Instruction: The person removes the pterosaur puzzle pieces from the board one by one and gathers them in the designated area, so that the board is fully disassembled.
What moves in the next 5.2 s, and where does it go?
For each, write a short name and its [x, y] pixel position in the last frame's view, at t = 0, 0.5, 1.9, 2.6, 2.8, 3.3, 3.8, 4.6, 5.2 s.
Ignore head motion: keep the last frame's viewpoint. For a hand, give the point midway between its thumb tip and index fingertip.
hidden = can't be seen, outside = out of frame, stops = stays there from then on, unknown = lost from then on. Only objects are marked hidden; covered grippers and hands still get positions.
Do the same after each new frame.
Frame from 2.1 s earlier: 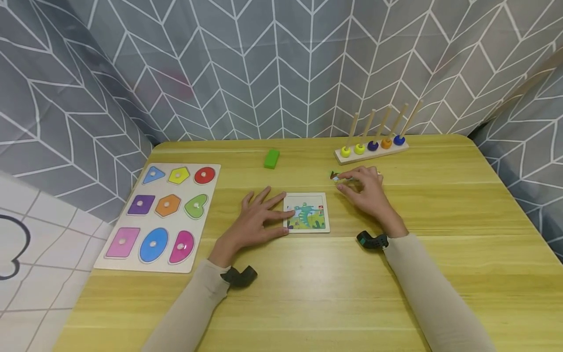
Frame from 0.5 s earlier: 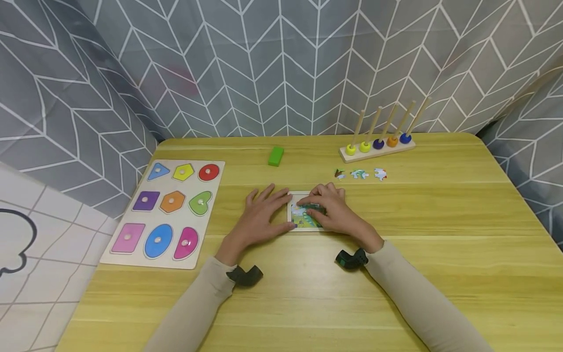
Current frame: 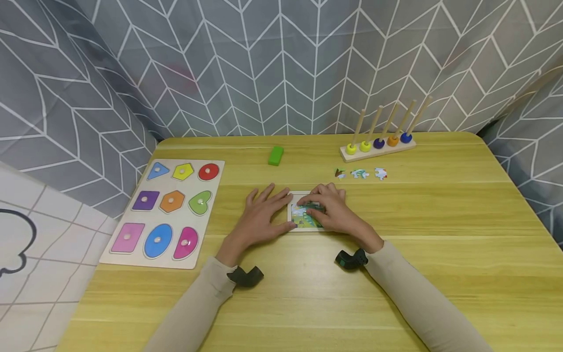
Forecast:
pale blue puzzle piece: [298, 210] [299, 209] [321, 191] [341, 188] [340, 189] [342, 188] [342, 187] [341, 186] hidden
right hand: [300, 208] [300, 209] [323, 189] [343, 186] [343, 186] [343, 190] [343, 188] [343, 185] [323, 198]

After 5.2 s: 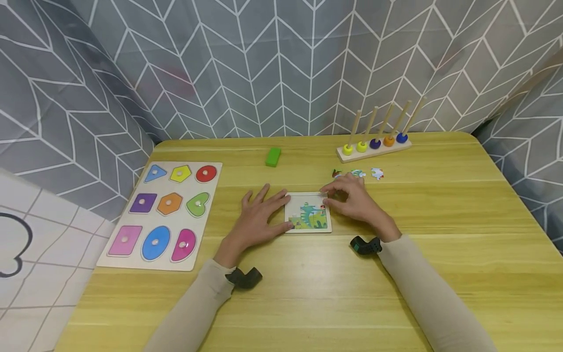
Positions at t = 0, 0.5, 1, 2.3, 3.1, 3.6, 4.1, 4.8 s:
teal pterosaur body puzzle piece: [308, 210] [308, 210] [308, 210] [307, 209] [307, 208] [326, 197] [349, 187] [358, 189]
right hand: [320, 198] [308, 208] [306, 207] [307, 206] [307, 202] [326, 189] [350, 179] [358, 183]

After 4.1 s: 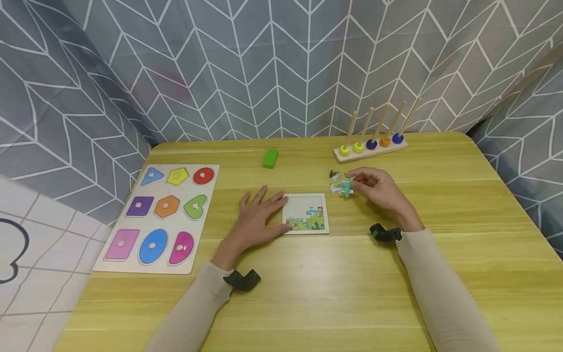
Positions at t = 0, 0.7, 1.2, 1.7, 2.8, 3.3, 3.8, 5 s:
right hand: [347, 180] [355, 184] [354, 192] [355, 190] [333, 196] [314, 210] [311, 217] [309, 215]

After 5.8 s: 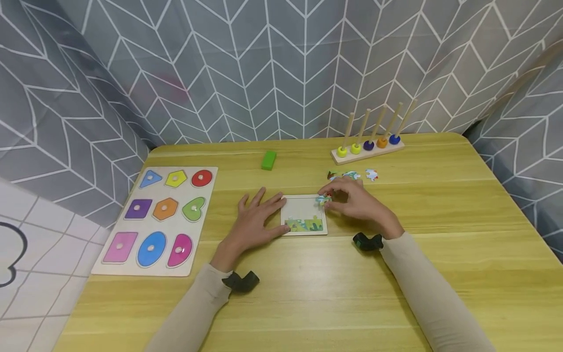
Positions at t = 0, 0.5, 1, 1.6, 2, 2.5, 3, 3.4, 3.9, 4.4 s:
blue puzzle piece with red spot: [323, 200] [352, 189] [373, 189] stops
right hand: [320, 202] [350, 189] [371, 190] [370, 191] [370, 190] [369, 188] [360, 188] [334, 197] [305, 210] [292, 222]

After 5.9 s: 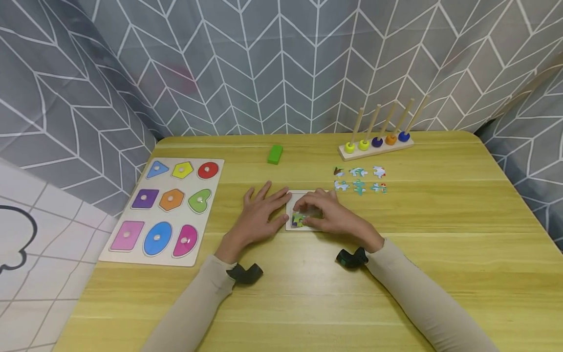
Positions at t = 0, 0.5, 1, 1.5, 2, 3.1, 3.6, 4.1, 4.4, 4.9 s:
green corner puzzle piece with dark patch: [298, 220] [298, 218] [304, 212] [336, 196] [341, 202] stops
right hand: [296, 218] [296, 217] [304, 207] [336, 191] [341, 196] [337, 205] [336, 205] [326, 208] [316, 215] [311, 222]

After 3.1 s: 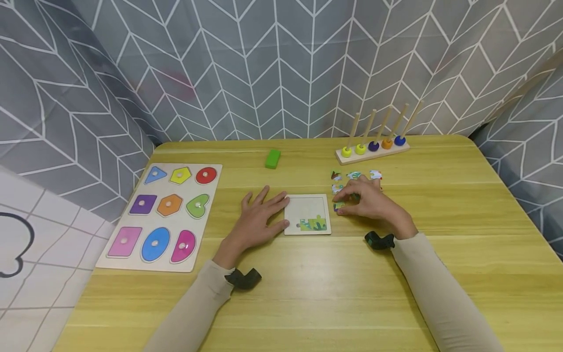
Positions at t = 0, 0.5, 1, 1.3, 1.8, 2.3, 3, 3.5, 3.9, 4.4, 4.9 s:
right hand: [334, 209] [334, 208] [324, 211] [313, 219] [309, 226] [307, 226] [305, 226] [305, 226] [305, 226] [304, 224] [306, 217]

